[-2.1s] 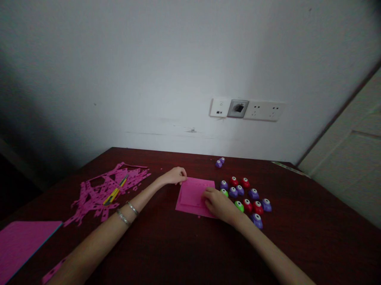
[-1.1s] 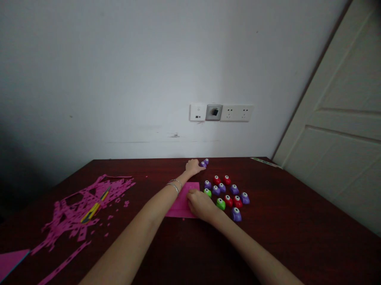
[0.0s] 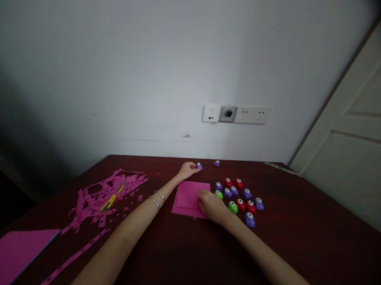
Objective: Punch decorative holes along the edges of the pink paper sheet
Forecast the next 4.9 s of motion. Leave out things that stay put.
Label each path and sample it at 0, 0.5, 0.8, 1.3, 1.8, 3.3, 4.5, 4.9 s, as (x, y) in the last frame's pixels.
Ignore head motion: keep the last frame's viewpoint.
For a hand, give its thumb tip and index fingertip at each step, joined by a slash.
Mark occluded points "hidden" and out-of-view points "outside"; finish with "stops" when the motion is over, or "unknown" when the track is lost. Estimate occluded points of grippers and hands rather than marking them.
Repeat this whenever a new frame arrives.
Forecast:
small pink paper sheet with punched edges: (191, 198) (190, 198) (189, 199) (190, 201) (190, 201) hidden (195, 185) (196, 187)
purple craft punch: (199, 166) (187, 175) (191, 183) (193, 183) (194, 183) (201, 206) (206, 201) (207, 201)
left hand: (200, 170)/(197, 169) (187, 181)/(186, 177) (190, 189)/(189, 185) stops
right hand: (202, 200)/(199, 202) (201, 201)/(199, 204) (201, 203)/(199, 206) (193, 186)/(198, 191) (192, 185)/(197, 192) (202, 208)/(201, 206) (205, 203)/(207, 207) (206, 203)/(208, 207)

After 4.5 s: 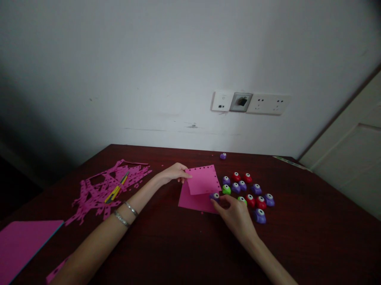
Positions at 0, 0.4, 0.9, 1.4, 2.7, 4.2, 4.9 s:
small pink paper sheet with punched edges: (203, 180) (204, 181) (203, 181) (204, 182) (205, 184) (204, 186) (204, 189)
purple craft punch: (215, 197) (216, 197) (218, 196) (218, 196) (214, 199) (208, 200) (207, 201)
left hand: (192, 178)/(190, 179) (193, 179)/(190, 180) (193, 179)/(190, 180) (193, 180)/(192, 181) (195, 184)/(192, 183) stops
right hand: (215, 199)/(216, 202) (215, 199)/(217, 203) (217, 198)/(219, 203) (217, 199)/(220, 204) (215, 201)/(218, 207) (209, 201)/(214, 208) (208, 208)/(213, 210)

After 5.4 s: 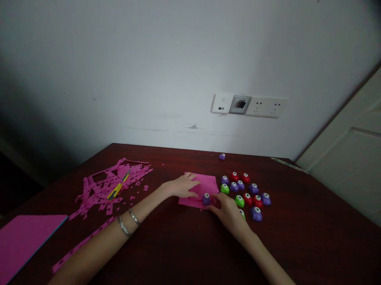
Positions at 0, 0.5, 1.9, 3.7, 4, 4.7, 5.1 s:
left hand: (198, 198)/(201, 185) (197, 200)/(202, 185) (198, 197)/(202, 183) (208, 195)/(196, 200) unknown
right hand: (210, 205)/(210, 200) (207, 205)/(206, 201) (206, 202)/(207, 194) (197, 196)/(209, 202) (200, 195)/(211, 204) (202, 195)/(211, 204) (201, 201)/(207, 207)

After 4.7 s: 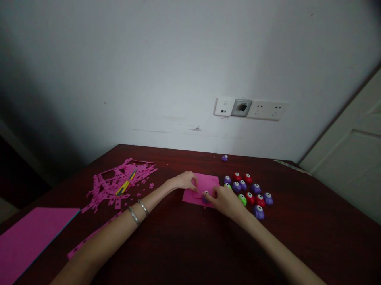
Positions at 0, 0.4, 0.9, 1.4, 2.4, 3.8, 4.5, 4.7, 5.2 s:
purple craft punch: (205, 196) (206, 196) (205, 202) (257, 189) (282, 196) stops
left hand: (198, 192)/(197, 188) (199, 193)/(197, 188) (200, 193)/(197, 188) (199, 193)/(196, 188) (198, 193)/(196, 188) (190, 180)/(188, 172) (208, 161)/(208, 158) (218, 159)/(218, 156) (223, 159)/(226, 154)
right hand: (206, 193)/(214, 202) (205, 198)/(210, 204) (205, 205)/(209, 210) (252, 191)/(261, 201) (279, 195)/(288, 204) (222, 211)/(215, 204) (222, 208)/(217, 200) (224, 207)/(217, 204) (226, 208)/(220, 209)

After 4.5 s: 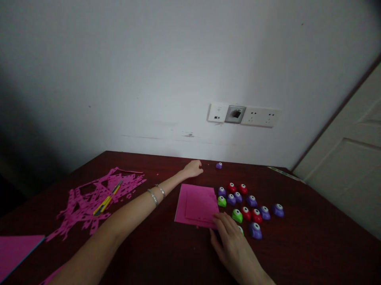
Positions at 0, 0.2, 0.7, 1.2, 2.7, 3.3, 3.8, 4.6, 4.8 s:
purple craft punch: (219, 165) (219, 165) (220, 165) (210, 162) (197, 187) (204, 189) (205, 222) (204, 225) (203, 226)
left hand: (201, 171)/(201, 167) (212, 168)/(212, 165) (217, 168)/(220, 162) (212, 165)/(210, 162) (193, 194)/(193, 179) (188, 199)/(196, 183) (192, 201)/(190, 193) (190, 203)/(189, 195) (192, 199)/(192, 193)
right hand: (215, 230)/(210, 221) (218, 230)/(210, 226) (220, 230)/(213, 232) (220, 226)/(211, 224) (197, 197)/(194, 185) (202, 192)/(203, 188) (206, 228)/(205, 220) (206, 232)/(204, 224) (206, 234)/(204, 224)

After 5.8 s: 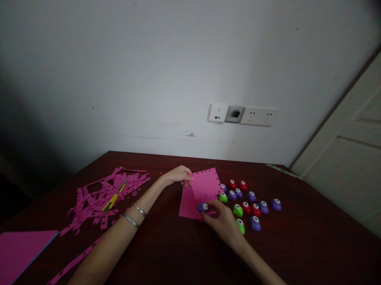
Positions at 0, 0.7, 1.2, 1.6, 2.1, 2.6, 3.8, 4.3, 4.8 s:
small pink paper sheet with punched edges: (205, 184) (207, 185) (208, 187) (208, 187) (208, 187) (210, 190) (208, 198) stops
purple craft punch: (203, 207) (214, 204) (215, 205) (215, 204) (216, 205) (215, 206) (205, 212) (203, 211) (202, 211)
left hand: (196, 179)/(192, 181) (197, 182)/(193, 183) (197, 183)/(193, 186) (196, 183)/(193, 185) (197, 184)/(194, 186) (198, 185)/(195, 187) (198, 192)/(195, 193) (198, 194)/(193, 194) (193, 196)/(196, 190)
right hand: (205, 213)/(203, 208) (212, 205)/(217, 210) (213, 206)/(219, 212) (214, 206)/(219, 213) (214, 207)/(219, 214) (214, 208)/(220, 214) (205, 214)/(211, 217) (202, 213)/(208, 217) (203, 216)/(210, 215)

